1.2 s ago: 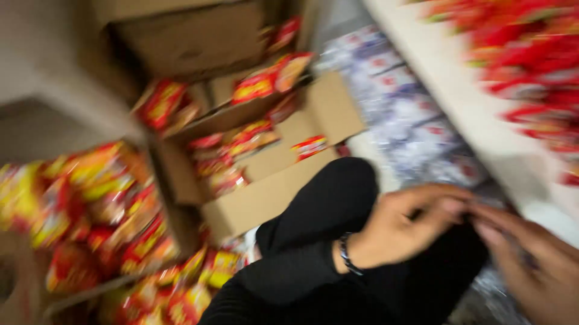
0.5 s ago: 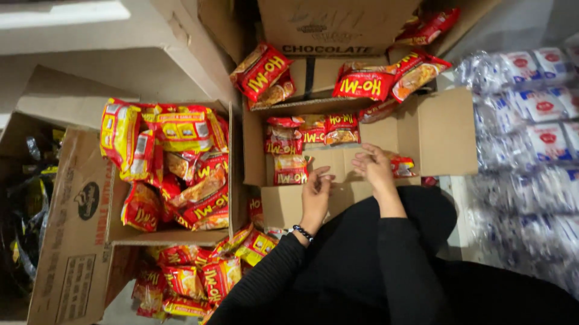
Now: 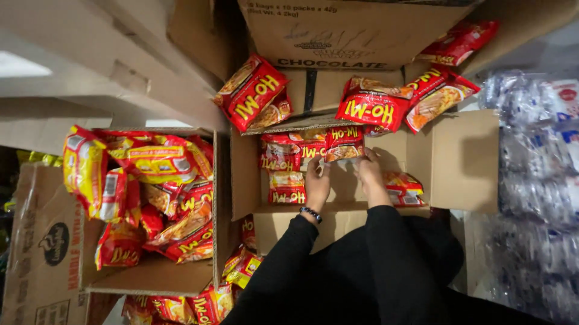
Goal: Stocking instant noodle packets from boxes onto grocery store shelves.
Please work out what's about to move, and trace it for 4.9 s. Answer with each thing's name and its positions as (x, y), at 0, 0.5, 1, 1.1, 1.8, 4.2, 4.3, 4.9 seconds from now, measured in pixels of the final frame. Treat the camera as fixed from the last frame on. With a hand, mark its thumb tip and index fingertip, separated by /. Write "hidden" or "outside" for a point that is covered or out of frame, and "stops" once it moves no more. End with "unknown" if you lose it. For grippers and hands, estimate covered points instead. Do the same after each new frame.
red Ho-Mi instant noodle packet: (345, 144) (340, 145) (353, 186) (365, 197) (449, 284) outside outside outside
left hand: (328, 164)/(319, 156) (332, 153)/(333, 152) (322, 193)/(327, 189) (331, 199)/(336, 194) (424, 285)/(420, 271) outside outside outside
right hand: (357, 159)/(361, 148) (353, 155)/(356, 150) (384, 172)/(380, 163) (397, 185)/(395, 174) (510, 268)/(497, 266) outside outside outside

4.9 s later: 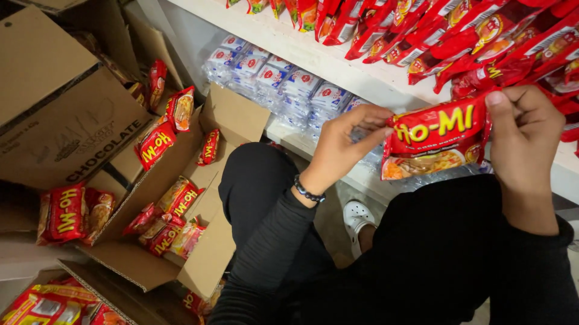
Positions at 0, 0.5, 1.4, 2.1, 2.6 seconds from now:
red Ho-Mi instant noodle packet: (436, 138) (430, 134) (427, 130) (410, 130) (416, 135)
left hand: (388, 132)/(390, 116) (365, 116)/(365, 109) (376, 130)/(369, 117) (370, 133)/(371, 116) (380, 133)/(385, 129)
right hand: (494, 99)/(491, 108) (493, 101)/(490, 110) (491, 90)/(491, 99) (475, 95)/(475, 105) (479, 88)/(476, 94)

